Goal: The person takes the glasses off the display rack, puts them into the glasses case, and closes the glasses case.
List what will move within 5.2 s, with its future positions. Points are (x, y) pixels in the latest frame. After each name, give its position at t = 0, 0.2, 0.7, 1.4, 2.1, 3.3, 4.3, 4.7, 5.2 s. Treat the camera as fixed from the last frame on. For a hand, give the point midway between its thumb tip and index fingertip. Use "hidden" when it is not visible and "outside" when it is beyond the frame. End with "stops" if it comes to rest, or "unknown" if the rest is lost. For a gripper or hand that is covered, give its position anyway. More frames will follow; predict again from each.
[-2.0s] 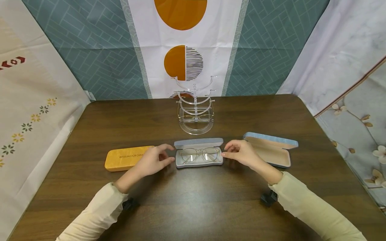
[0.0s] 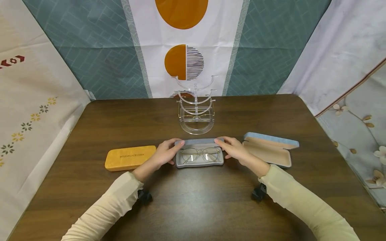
left hand: (183, 142) (183, 143) (184, 141) (184, 144) (184, 145) (184, 148) stops
right hand: (214, 139) (213, 139) (212, 140) (212, 141) (212, 143) (213, 145) stops

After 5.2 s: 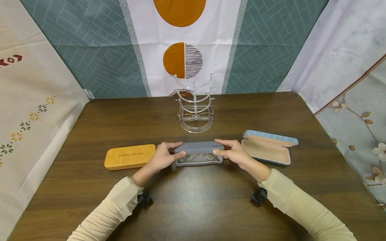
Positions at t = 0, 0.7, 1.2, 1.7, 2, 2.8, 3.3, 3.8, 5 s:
left hand: (183, 148) (183, 150) (183, 152) (182, 153) (182, 153) (178, 152) (176, 149) (172, 141) (169, 122)
right hand: (213, 146) (213, 147) (212, 150) (213, 150) (214, 150) (215, 149) (217, 146) (219, 139) (216, 119)

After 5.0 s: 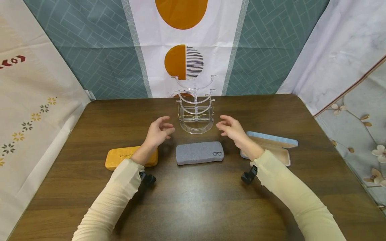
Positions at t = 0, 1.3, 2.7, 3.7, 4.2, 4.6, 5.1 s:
gold wire-frame glasses: (196, 114) (196, 114) (196, 115) (196, 118) (196, 120) (195, 121) (196, 123)
left hand: (170, 123) (172, 114) (177, 115) (176, 115) (175, 116) (175, 118) (175, 120)
right hand: (217, 120) (214, 110) (212, 111) (212, 112) (211, 114) (212, 115) (212, 118)

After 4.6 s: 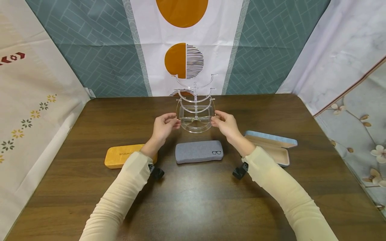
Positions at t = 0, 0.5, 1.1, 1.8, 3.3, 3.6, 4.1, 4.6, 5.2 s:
gold wire-frame glasses: (195, 120) (196, 121) (195, 124) (195, 128) (196, 137) (197, 140) (197, 143) stops
left hand: (175, 117) (174, 119) (174, 121) (172, 125) (171, 133) (172, 135) (172, 138) (175, 141) (176, 142)
right hand: (212, 114) (212, 117) (213, 120) (213, 123) (217, 129) (218, 131) (219, 134) stops

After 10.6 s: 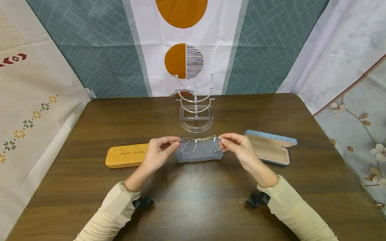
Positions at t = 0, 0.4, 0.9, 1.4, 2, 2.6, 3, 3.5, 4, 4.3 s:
gold wire-frame glasses: (200, 141) (200, 142) (200, 141) (200, 141) (201, 140) (207, 140) (214, 141) (225, 143) (233, 144) (237, 143)
left hand: (178, 143) (180, 143) (183, 145) (183, 145) (183, 144) (187, 144) (196, 145) (206, 147) (214, 147) (218, 146)
right hand: (219, 139) (219, 140) (219, 140) (219, 140) (219, 145) (224, 144) (232, 146) (241, 147) (249, 149) (252, 149)

